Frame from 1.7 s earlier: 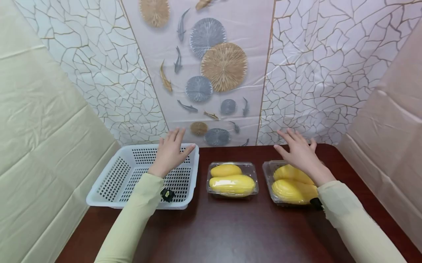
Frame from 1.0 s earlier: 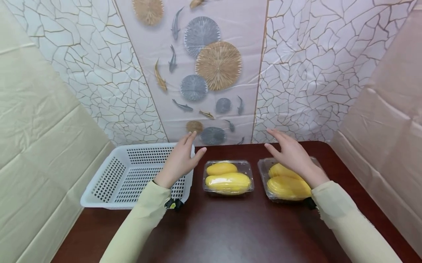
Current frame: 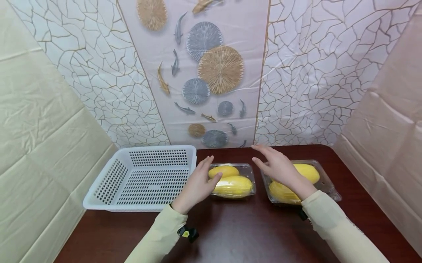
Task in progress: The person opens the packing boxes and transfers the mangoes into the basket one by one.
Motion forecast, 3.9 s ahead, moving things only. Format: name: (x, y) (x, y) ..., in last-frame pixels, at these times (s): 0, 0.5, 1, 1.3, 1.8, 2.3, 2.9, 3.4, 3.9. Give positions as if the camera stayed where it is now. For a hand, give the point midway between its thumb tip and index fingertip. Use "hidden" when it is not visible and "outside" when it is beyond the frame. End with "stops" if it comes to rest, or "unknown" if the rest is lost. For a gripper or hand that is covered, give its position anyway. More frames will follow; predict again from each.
left hand: (221, 164) (224, 171) (224, 178) (222, 180) (218, 181) (216, 182) (215, 183) stops
right hand: (256, 152) (249, 162) (239, 169) (235, 172) (232, 174) (231, 177) (229, 179) stops

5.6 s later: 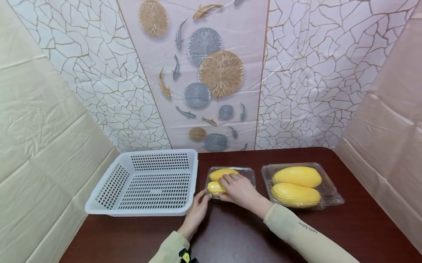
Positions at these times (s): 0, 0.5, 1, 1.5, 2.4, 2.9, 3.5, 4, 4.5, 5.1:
right hand: (223, 186) (224, 185) (224, 185) (232, 185) (245, 185) (247, 185) (249, 185) (250, 184) (245, 173) (247, 159)

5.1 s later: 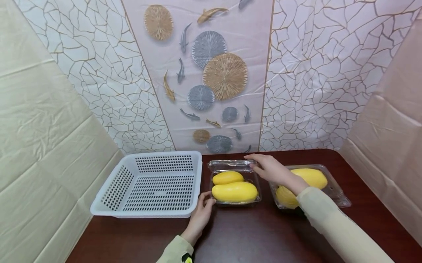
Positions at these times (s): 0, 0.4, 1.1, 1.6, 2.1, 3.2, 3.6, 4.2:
right hand: (251, 161) (252, 154) (252, 148) (252, 154) (252, 159) (253, 168) (253, 169) (256, 174)

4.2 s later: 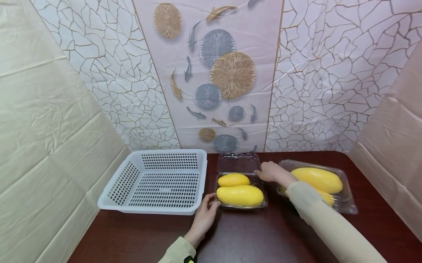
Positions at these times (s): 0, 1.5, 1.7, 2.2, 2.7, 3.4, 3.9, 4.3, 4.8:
left hand: (223, 196) (223, 199) (223, 198) (221, 194) (234, 189) (248, 190) stops

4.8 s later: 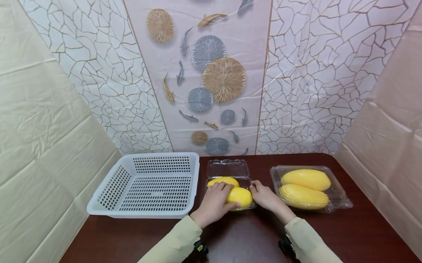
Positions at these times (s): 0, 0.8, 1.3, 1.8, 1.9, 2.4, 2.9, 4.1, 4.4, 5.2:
large yellow mango: (232, 197) (231, 190) (235, 185) (228, 175) (225, 172) (202, 157) (169, 162) (145, 171) (145, 171) (147, 174)
left hand: (241, 194) (240, 187) (242, 182) (236, 172) (233, 170) (209, 155) (178, 158) (154, 165) (154, 166) (154, 171)

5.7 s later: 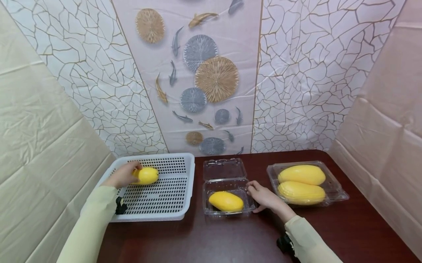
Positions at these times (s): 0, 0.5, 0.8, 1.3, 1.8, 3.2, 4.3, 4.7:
left hand: (147, 175) (145, 176) (143, 179) (140, 180) (149, 169) (221, 161) (237, 193) (238, 198)

